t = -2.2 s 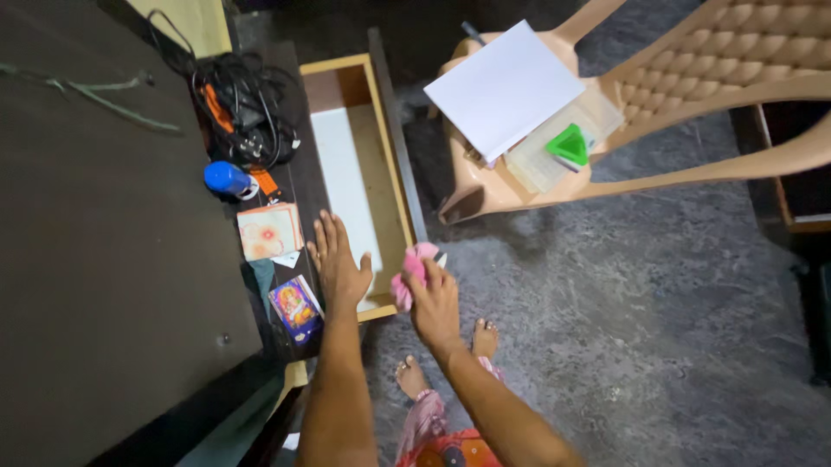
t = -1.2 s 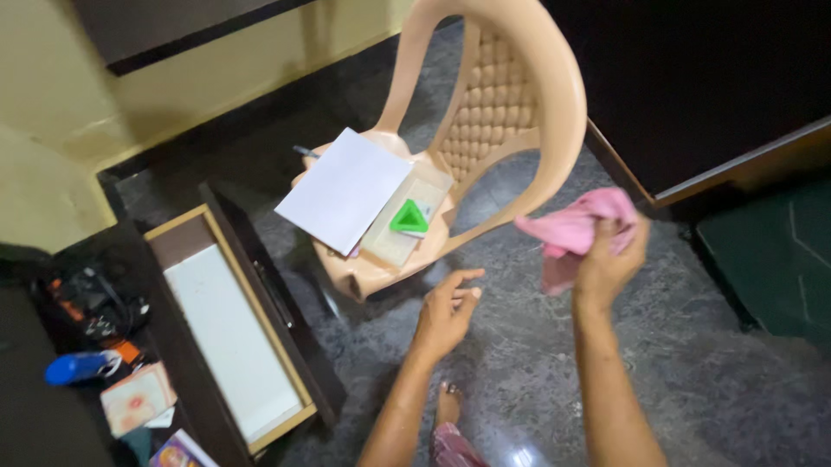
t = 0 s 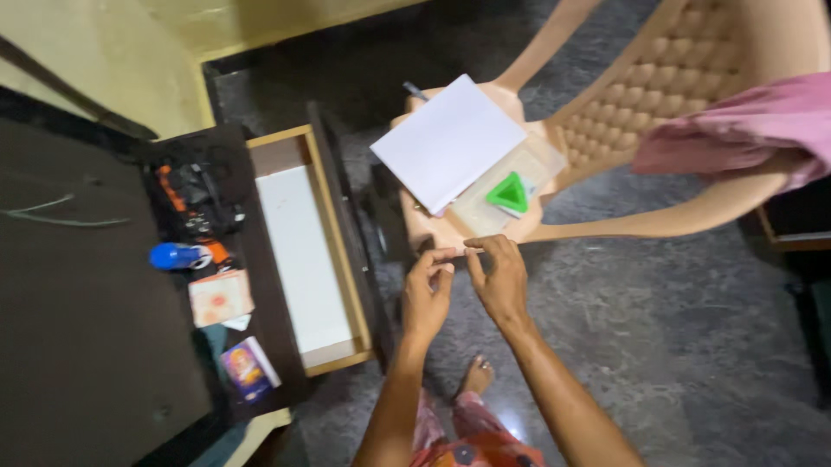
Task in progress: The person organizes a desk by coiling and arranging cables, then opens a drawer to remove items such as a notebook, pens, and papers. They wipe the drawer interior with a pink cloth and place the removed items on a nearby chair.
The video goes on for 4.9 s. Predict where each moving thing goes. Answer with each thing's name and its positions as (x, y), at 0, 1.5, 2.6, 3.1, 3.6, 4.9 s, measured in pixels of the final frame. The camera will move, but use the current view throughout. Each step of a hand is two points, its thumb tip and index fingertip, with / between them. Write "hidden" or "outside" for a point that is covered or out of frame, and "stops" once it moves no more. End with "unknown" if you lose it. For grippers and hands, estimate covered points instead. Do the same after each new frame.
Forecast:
single white paper sheet: (448, 143) (418, 161) outside outside outside outside
left hand: (449, 266)/(452, 252) (401, 248)/(402, 236) (508, 100)/(475, 60) (521, 81)/(501, 38) (516, 58)/(508, 22) outside
right hand: (468, 252)/(469, 243) (430, 228)/(432, 222) (651, 50)/(677, 26) outside (631, 1)/(697, 7) (601, 22)/(669, 6)

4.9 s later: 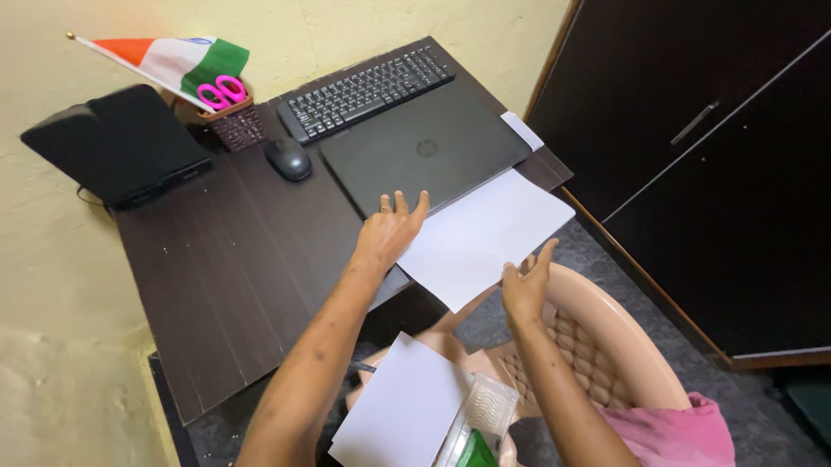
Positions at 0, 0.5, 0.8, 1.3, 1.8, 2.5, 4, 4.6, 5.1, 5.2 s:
single white paper sheet: (483, 236) (481, 227) (476, 229) (482, 225) (463, 216) stops
stack of white papers: (400, 405) (400, 405) (400, 405) (400, 405) (400, 405) (400, 405) (408, 421) (390, 447) outside outside
left hand: (402, 217)/(420, 191) (390, 217)/(413, 178) (379, 210)/(345, 197) (385, 217)/(349, 199) (387, 230)/(364, 215) (396, 446)/(390, 436) (408, 448)/(401, 437) outside outside outside
right hand: (509, 268)/(558, 241) (501, 243)/(548, 225) (497, 244)/(530, 230) (491, 242)/(528, 230) (478, 265)/(504, 256) (445, 439)/(438, 429) (450, 451)/(440, 456) outside/(424, 463) outside outside

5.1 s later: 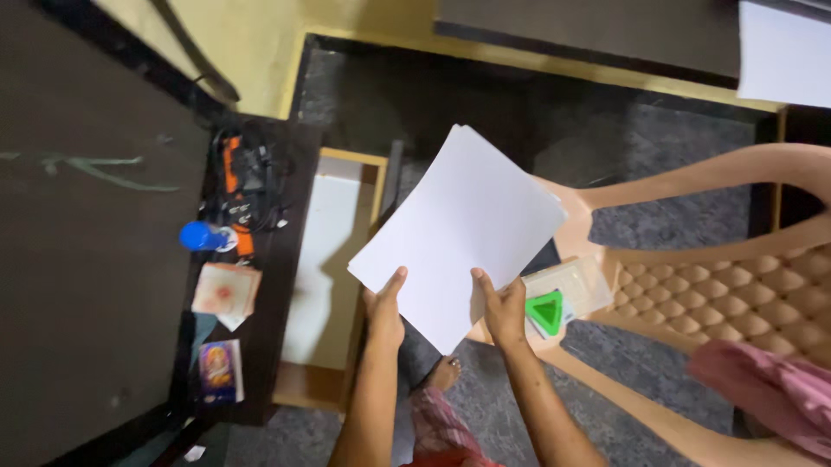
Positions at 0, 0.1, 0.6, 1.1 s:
stack of white papers: (457, 236) (444, 247) (402, 271) (377, 264)
left hand: (405, 271)/(388, 255) (381, 284)/(367, 271) (322, 315)/(322, 274) (330, 299)/(329, 269)
right hand: (476, 269)/(483, 265) (466, 276)/(476, 272) (423, 278)/(433, 266) (380, 286)/(397, 269)

